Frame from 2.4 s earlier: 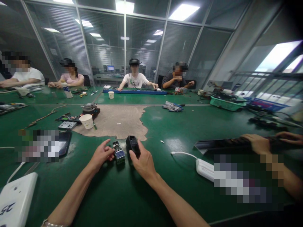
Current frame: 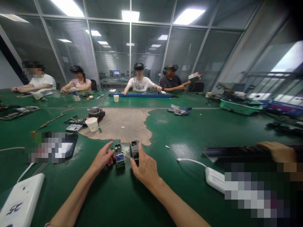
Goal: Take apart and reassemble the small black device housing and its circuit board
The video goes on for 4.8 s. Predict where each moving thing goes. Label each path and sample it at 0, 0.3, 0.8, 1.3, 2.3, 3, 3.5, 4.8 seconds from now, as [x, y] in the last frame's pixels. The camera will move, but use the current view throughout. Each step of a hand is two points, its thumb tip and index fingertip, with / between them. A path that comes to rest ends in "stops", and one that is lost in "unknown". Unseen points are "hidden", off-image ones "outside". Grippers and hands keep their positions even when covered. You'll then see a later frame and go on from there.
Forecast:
small black device housing: [134, 151] [136, 152] [124, 149] [116, 153] [132, 148] [133, 152] [121, 151] [130, 146]
right hand: [134, 158]/[142, 141] [133, 161]/[143, 143] [125, 159]/[132, 140] [115, 163]/[123, 141] [133, 154]/[141, 137] [133, 159]/[141, 143] [121, 158]/[129, 140] [131, 153]/[140, 136]

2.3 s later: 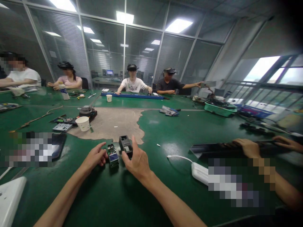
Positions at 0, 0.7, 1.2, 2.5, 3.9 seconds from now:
small black device housing: [125, 146] [126, 150] [114, 149] [124, 144] [113, 150]
right hand: [126, 152]/[134, 135] [126, 157]/[134, 141] [114, 156]/[123, 138] [124, 151]/[133, 134] [113, 157]/[123, 139]

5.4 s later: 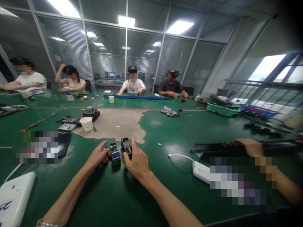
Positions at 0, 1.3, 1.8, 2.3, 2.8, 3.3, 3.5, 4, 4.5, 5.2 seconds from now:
small black device housing: [126, 148] [117, 147] [112, 153] [114, 151] [122, 141] [127, 149] [128, 149] [117, 147] [112, 152] [113, 152]
right hand: [127, 153]/[134, 139] [118, 153]/[125, 137] [111, 159]/[119, 141] [112, 160]/[119, 144] [122, 149]/[130, 134] [126, 157]/[134, 142] [127, 156]/[133, 142] [117, 153]/[123, 138] [111, 160]/[120, 142] [113, 160]/[120, 144]

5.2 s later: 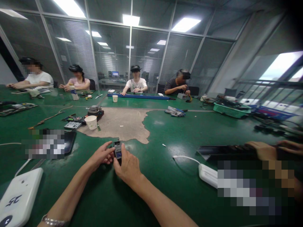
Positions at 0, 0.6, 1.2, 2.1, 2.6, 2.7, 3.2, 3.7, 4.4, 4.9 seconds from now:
small black device housing: [117, 152] [128, 141] [133, 149] [121, 146] [117, 148] [117, 149] [117, 151] [116, 151] [135, 150] [134, 149]
right hand: [117, 159]/[124, 144] [129, 149]/[137, 133] [132, 157]/[139, 142] [122, 152]/[129, 136] [115, 155]/[124, 139] [115, 155]/[124, 139] [114, 159]/[122, 147] [114, 157]/[122, 146] [134, 155]/[141, 145] [133, 156]/[141, 142]

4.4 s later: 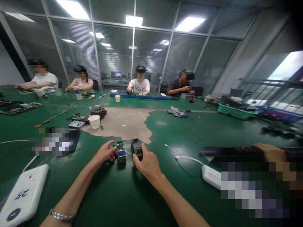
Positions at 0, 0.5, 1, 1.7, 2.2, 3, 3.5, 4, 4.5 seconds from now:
small black device housing: [137, 149] [137, 149] [130, 145] [118, 149] [119, 150] [137, 150] [137, 149] [126, 144] [119, 149]
right hand: [137, 155]/[143, 144] [135, 156]/[143, 142] [131, 150]/[133, 147] [117, 157]/[124, 147] [118, 156]/[125, 144] [137, 156]/[142, 145] [138, 156]/[143, 144] [126, 149]/[129, 145] [117, 155]/[125, 145]

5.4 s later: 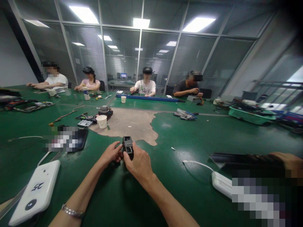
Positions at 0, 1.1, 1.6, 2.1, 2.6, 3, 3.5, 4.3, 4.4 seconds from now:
small black device housing: [128, 146] [144, 150] [143, 151] [125, 148] [125, 151] [125, 151] [135, 143] [137, 151] [138, 150]
right hand: [128, 152]/[133, 143] [143, 156]/[150, 143] [143, 155]/[148, 145] [123, 152]/[130, 145] [122, 158]/[129, 145] [124, 159]/[130, 146] [134, 150]/[140, 139] [136, 158]/[142, 146] [138, 157]/[143, 146]

